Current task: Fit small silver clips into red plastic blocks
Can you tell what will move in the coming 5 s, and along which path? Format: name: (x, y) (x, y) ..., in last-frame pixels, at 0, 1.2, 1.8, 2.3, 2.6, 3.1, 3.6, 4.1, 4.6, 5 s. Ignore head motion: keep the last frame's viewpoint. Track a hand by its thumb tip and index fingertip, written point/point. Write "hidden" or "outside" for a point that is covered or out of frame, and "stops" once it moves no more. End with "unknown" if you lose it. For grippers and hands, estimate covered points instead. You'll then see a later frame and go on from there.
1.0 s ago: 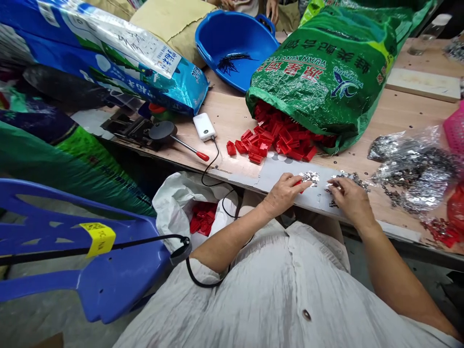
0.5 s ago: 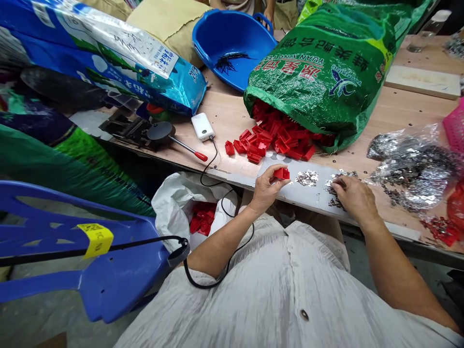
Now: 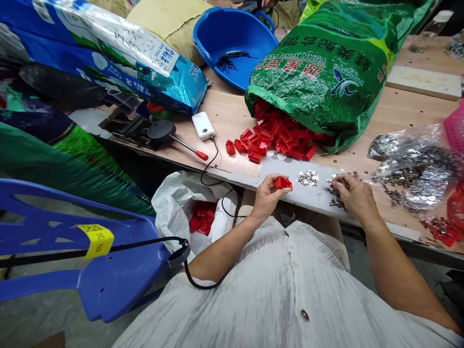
red plastic block: (283, 184) (295, 197) (298, 200) (297, 204) (294, 208) (282, 196) (277, 189) (278, 189) (286, 192) (288, 191)
small yellow-handled screwdriver: hidden (314, 198) (318, 195) (316, 200) (313, 203) (313, 192) (311, 191) (308, 190) (305, 189) (311, 191)
left hand: (291, 189)/(284, 178) (303, 203)/(301, 189) (306, 208)/(303, 193) (308, 212)/(304, 197) (304, 219)/(300, 202) (290, 204)/(282, 191) (284, 197)/(279, 180) (285, 196)/(280, 180) (292, 200)/(290, 182) (291, 196)/(289, 178)
right hand: (334, 182)/(333, 182) (306, 196)/(301, 196) (306, 197)/(310, 197) (303, 201)/(309, 200) (304, 208)/(307, 206) (299, 194)/(299, 193) (295, 182)/(294, 182) (295, 182)/(295, 182) (291, 193)/(296, 191) (298, 193)/(301, 192)

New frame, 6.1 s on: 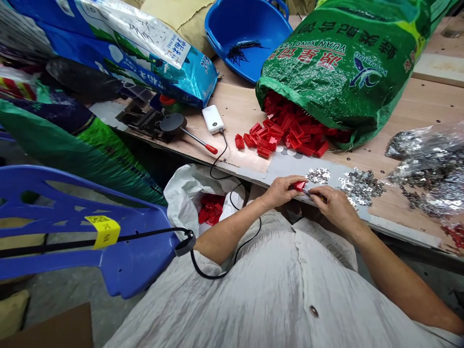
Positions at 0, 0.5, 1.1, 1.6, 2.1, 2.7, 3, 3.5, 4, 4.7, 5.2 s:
red plastic block: (298, 186) (299, 186) (295, 187) (300, 193) (248, 189) hidden hidden hidden hidden hidden hidden
red plastic block: hidden hidden hidden hidden hidden hidden (269, 147) (273, 147) (290, 179) (304, 191) (304, 194)
small yellow-handled screwdriver: (309, 193) (307, 193) hidden hidden hidden hidden hidden hidden (360, 182) (330, 189) (327, 192)
small silver clip: hidden hidden hidden hidden hidden hidden (347, 175) (346, 176) (341, 179) (315, 186) hidden
left hand: (304, 195)/(310, 183) (302, 194)/(308, 184) (301, 186)/(298, 187) (297, 185)/(303, 188) (252, 191)/(248, 179) (233, 184)/(228, 172) (269, 157)/(273, 141) (280, 152)/(277, 146) (287, 171)/(290, 172) (301, 182)/(309, 185) (303, 184)/(307, 190)
right hand: (313, 195)/(307, 193) (311, 194)/(305, 194) (315, 196)/(310, 183) (311, 197)/(304, 188) (348, 185)/(345, 183) (345, 177)/(344, 177) (348, 180)/(348, 176) (347, 179)/(347, 178) (348, 181)/(346, 178) (319, 188)/(318, 187) (320, 192)/(315, 191)

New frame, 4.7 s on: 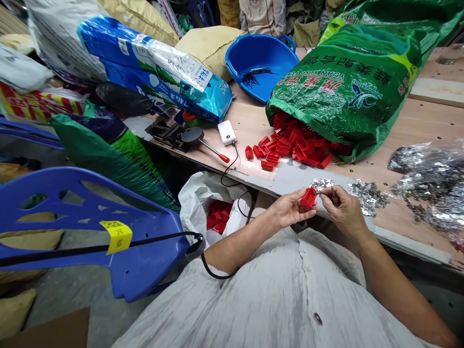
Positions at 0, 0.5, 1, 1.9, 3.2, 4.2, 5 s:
small yellow-handled screwdriver: (333, 197) (330, 199) (329, 197) (336, 198) (345, 201) hidden hidden
left hand: (305, 190)/(313, 192) (307, 191)/(311, 197) (311, 194)/(309, 198) (315, 202)/(316, 193) (304, 204)/(302, 193) (306, 203)/(304, 188) (307, 202)/(305, 186)
right hand: (322, 196)/(322, 195) (323, 199)/(318, 198) (324, 200)/(318, 197) (321, 199)/(328, 200) (331, 200)/(330, 195) (344, 194)/(342, 192) (338, 185)/(334, 183)

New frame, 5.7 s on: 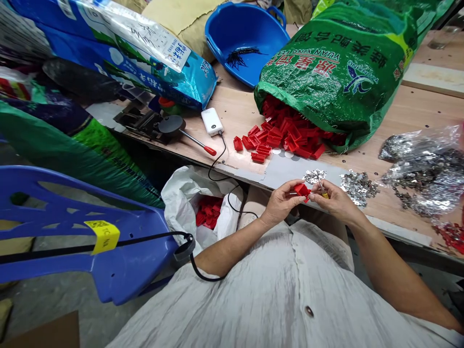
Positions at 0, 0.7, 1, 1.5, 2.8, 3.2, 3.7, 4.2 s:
red plastic block: (302, 191) (303, 192) (295, 187) (295, 186) (295, 186) (295, 186) (295, 187) (289, 186)
small yellow-handled screwdriver: (323, 192) (325, 194) (317, 194) (305, 195) (303, 194) (303, 194) (302, 194) (313, 192)
left hand: (307, 200)/(305, 183) (308, 201)/(305, 185) (301, 196)/(302, 183) (298, 194)/(306, 184) (298, 194)/(303, 185) (297, 193)/(304, 184) (297, 194)/(304, 185) (295, 186)/(291, 184)
right hand: (309, 194)/(313, 193) (310, 197)/(313, 194) (314, 195)/(306, 189) (309, 196)/(303, 194) (307, 195)/(303, 196) (308, 195)/(303, 196) (307, 194)/(302, 195) (311, 198)/(306, 188)

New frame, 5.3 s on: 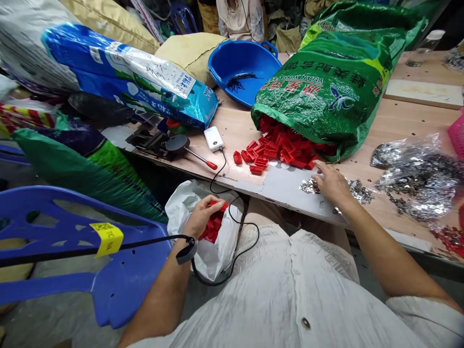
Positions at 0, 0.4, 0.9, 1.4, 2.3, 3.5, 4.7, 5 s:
red plastic block: (313, 164) (317, 165) (296, 201) (296, 202) (298, 207) (299, 207) (302, 221) (295, 211)
small yellow-handled screwdriver: hidden hidden hidden hidden hidden (326, 206) (320, 216) (328, 197)
small silver clip: hidden hidden hidden hidden (328, 197) (310, 204) hidden hidden
left hand: (226, 203)/(223, 204) (235, 204)/(234, 199) (299, 204)/(299, 196) (301, 210)/(297, 198) (305, 214)/(300, 203) (306, 211)/(303, 204) (308, 232)/(302, 217) (298, 219)/(292, 207)
right hand: (314, 176)/(313, 162) (317, 168)/(317, 164) (302, 210)/(299, 203) (336, 199)/(336, 200) (334, 197)/(334, 197) (316, 206)/(310, 205) (310, 223)/(309, 217) (316, 199)/(314, 197)

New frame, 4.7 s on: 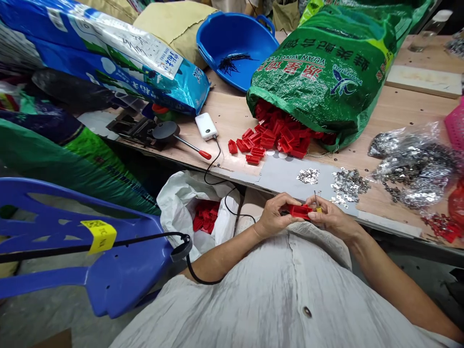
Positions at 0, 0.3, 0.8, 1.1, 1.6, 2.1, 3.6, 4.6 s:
red plastic block: (300, 211) (293, 202) (291, 197) (292, 193) (296, 188) (295, 188) (294, 188) (290, 184)
small yellow-handled screwdriver: (318, 206) (325, 187) (323, 188) (321, 189) (318, 191) (333, 179) (316, 190) (313, 191)
left hand: (306, 222)/(300, 208) (296, 209)/(290, 197) (295, 203)/(293, 188) (295, 197)/(293, 182) (299, 191)/(299, 176) (297, 190)/(297, 176) (297, 189)/(297, 176) (296, 193)/(297, 181)
right hand: (308, 214)/(307, 207) (314, 189)/(312, 188) (317, 178)/(317, 179) (321, 178)/(319, 177) (308, 191)/(307, 193) (322, 180)/(321, 180) (309, 191)/(304, 188) (308, 193)/(301, 186)

